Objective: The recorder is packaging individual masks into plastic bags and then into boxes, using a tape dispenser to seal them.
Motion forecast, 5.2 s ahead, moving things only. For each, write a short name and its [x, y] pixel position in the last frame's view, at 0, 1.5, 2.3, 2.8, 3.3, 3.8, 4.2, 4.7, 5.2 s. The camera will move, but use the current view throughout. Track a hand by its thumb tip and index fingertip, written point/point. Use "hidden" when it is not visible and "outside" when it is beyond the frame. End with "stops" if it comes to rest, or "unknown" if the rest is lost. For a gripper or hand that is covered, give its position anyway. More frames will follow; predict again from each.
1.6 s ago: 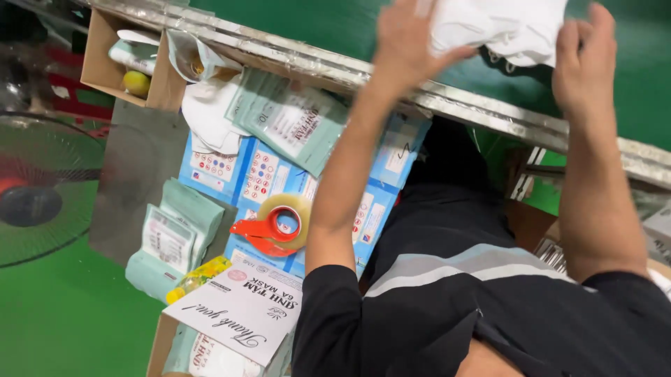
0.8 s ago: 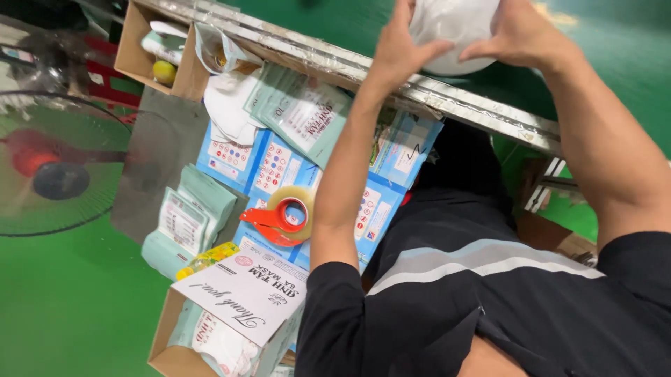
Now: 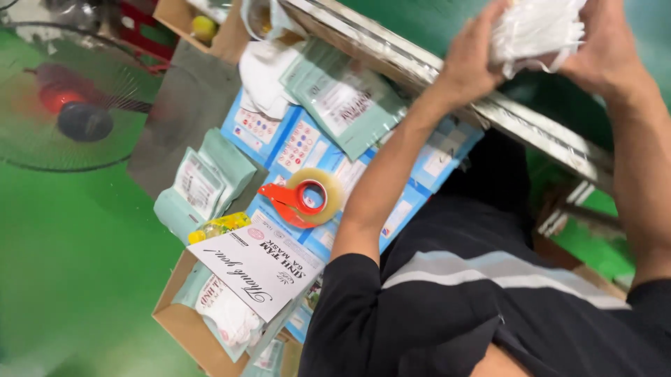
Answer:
stack of white masks: [537, 29] [336, 176] [363, 161] [380, 172] [399, 184] [405, 162] [379, 160] hidden hidden
mint green plastic mask bag: [344, 102] [369, 132] [341, 119] [362, 112] [391, 127] [402, 135] [373, 161] [384, 197] [397, 198]
left hand: [514, 62]/[504, 3] [313, 192]/[318, 175] [340, 175]/[344, 160] [359, 174]/[356, 164] [381, 185]/[372, 171] [373, 185]/[382, 181] [353, 187]/[345, 174] [371, 218]/[345, 206] [383, 208]/[373, 204]
right hand: [516, 68]/[540, 15] [393, 125]/[387, 119] [373, 155]/[367, 149] [380, 174]/[372, 169] [399, 173]/[395, 149] [401, 177]/[398, 157] [401, 235]/[390, 223] [407, 174]/[405, 164] [402, 181]/[396, 174]

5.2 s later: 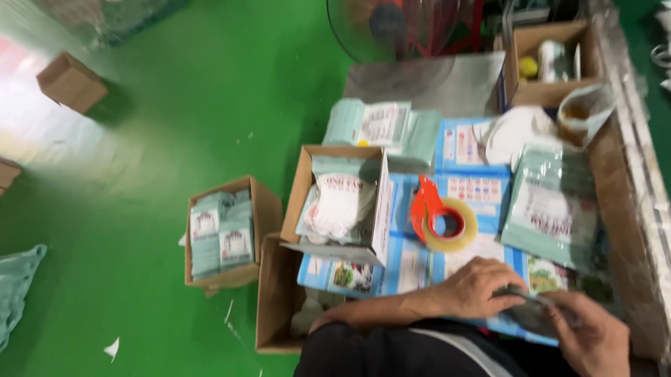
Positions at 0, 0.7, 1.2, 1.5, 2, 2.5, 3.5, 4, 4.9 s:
stack of white masks: hidden hidden hidden [344, 217] [326, 194] [408, 211] hidden hidden hidden
mint green plastic mask bag: [532, 310] [529, 314] [396, 230] [342, 196] [336, 187] [412, 209] hidden hidden hidden
white 'Thank you' cardboard box: [339, 205] [339, 205] [339, 205] [339, 205] [336, 189] [414, 207] [409, 227] [397, 232] [424, 221]
orange tape dispenser with tape roll: [440, 218] [440, 218] [440, 218] [433, 209] [460, 215] [448, 209] [419, 195] [430, 170] [459, 222]
left hand: [518, 301]/[516, 290] [483, 308]/[485, 292] unknown
right hand: [549, 307]/[551, 297] [568, 315]/[570, 319] [398, 231]/[424, 196] [415, 233]/[429, 198] [465, 238]/[478, 205] unknown

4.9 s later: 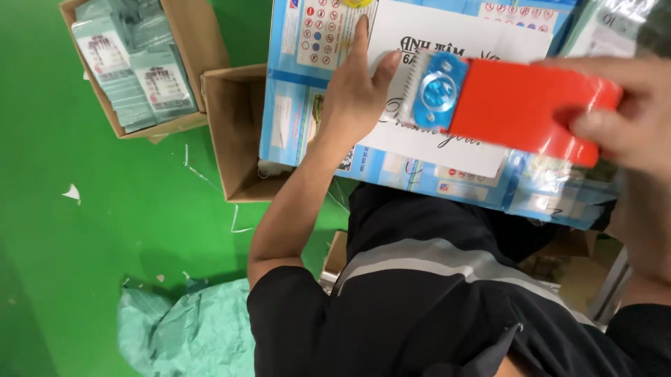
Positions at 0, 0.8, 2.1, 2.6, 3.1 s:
white 'Thank you' cardboard box: [451, 89] [454, 97] [460, 79] [440, 70] [406, 104]
orange tape dispenser with tape roll: [514, 105] [544, 87] hidden [565, 158] [518, 49]
left hand: [396, 57]/[359, 22] [394, 67]/[413, 65] [393, 129]/outside [460, 171]/[484, 136] [409, 246]/[397, 227]
right hand: [582, 120]/[548, 80] [584, 104]/[573, 65] unknown

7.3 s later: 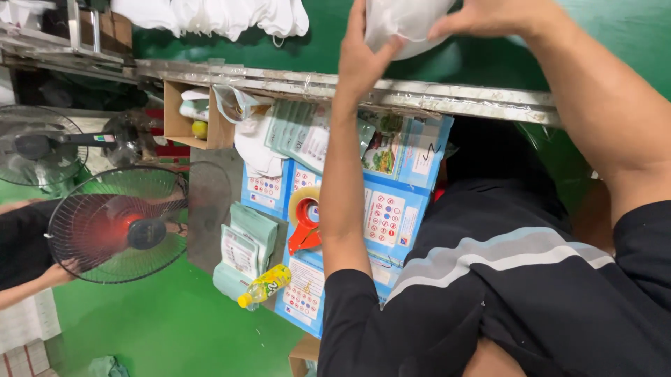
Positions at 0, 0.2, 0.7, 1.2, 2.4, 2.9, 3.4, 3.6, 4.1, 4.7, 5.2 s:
stack of white masks: [407, 23] [404, 26] [411, 34] [400, 29] [386, 292] [375, 230] [394, 242] [402, 248] [412, 236] [414, 225] [391, 211]
mint green plastic mask bag: [315, 136] [315, 136] [315, 136] [315, 136] [363, 169] [340, 210] [355, 235] [358, 252] [365, 220] [375, 200] [362, 177]
left hand: [398, 37]/outside [401, 44]/[371, 6] [420, 61]/[390, 19] [406, 48]/[372, 19] [385, 311]/[364, 308] [376, 255]/[372, 241] [382, 255]/[377, 247] [390, 259]/[383, 250] [398, 244]/[379, 236] [332, 225]/[324, 220] [337, 216]/[310, 213]

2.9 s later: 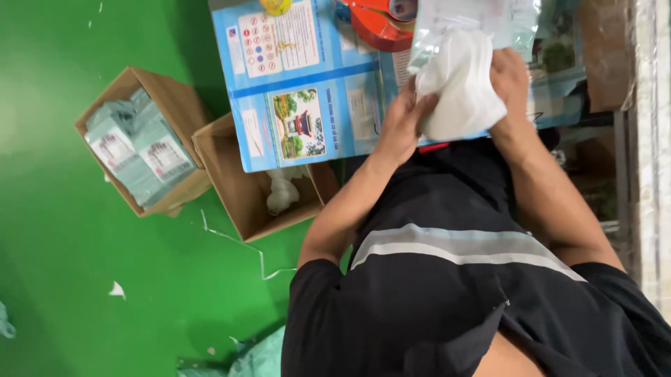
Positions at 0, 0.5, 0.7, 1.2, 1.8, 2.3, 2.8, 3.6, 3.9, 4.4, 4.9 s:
orange tape dispenser with tape roll: [386, 19] [386, 19] [386, 19] [386, 19] outside outside outside stops
stack of white masks: [461, 86] [453, 114] [447, 126] [466, 128] [472, 124] [501, 89] [493, 88] [541, 65] [548, 46] [544, 63] hidden
mint green plastic mask bag: [477, 26] [469, 61] [465, 75] [483, 66] [506, 67] [572, 30] [573, 41] [549, 51] [549, 38] [551, 54] [520, 96]
left hand: [431, 101]/[433, 89] [435, 109]/[426, 99] [431, 120]/[425, 108] [448, 119]/[436, 95] [404, 29]/[408, 14] [443, 29]/outside [467, 106]/[458, 92] [465, 84]/[468, 86] [485, 80]/[482, 72] [483, 93]/[489, 82] [478, 105]/[490, 86]
right hand: [470, 81]/[472, 71] [474, 98]/[475, 98] [479, 100]/[514, 77] [483, 108]/[474, 88] [486, 114]/[480, 91] [526, 81]/[529, 52] [527, 77]/[528, 54] [476, 100]/[487, 73] [474, 105]/[481, 77] [529, 88]/[567, 59] [525, 98]/[529, 90]

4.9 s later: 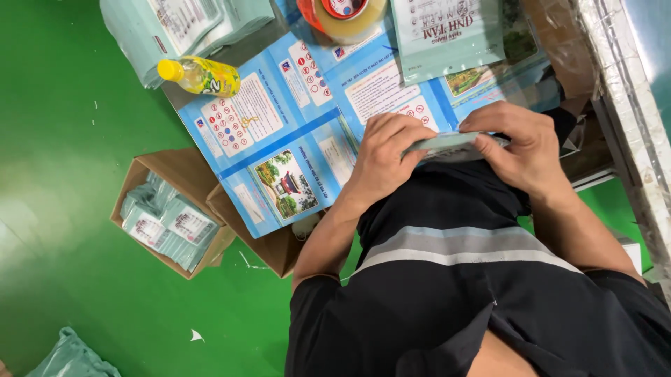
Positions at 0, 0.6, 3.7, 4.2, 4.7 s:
mint green plastic mask bag: [456, 147] [445, 148] [282, 94] stops
left hand: [426, 148]/[430, 132] [415, 142]/[411, 133] outside outside outside
right hand: [469, 133]/[470, 125] [459, 121]/[466, 123] unknown

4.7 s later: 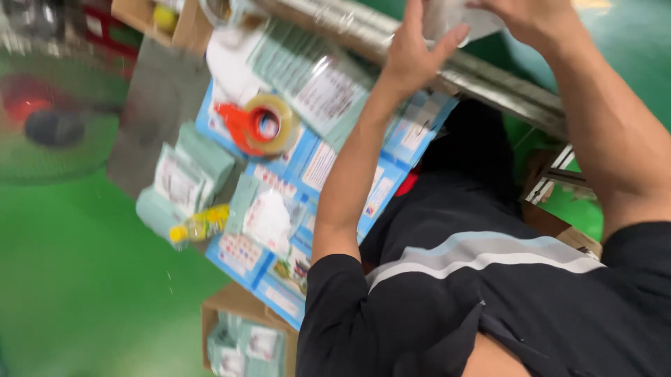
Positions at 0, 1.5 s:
stack of white masks: [461, 19] [339, 157]
left hand: [462, 36]/outside [321, 168]/[309, 151]

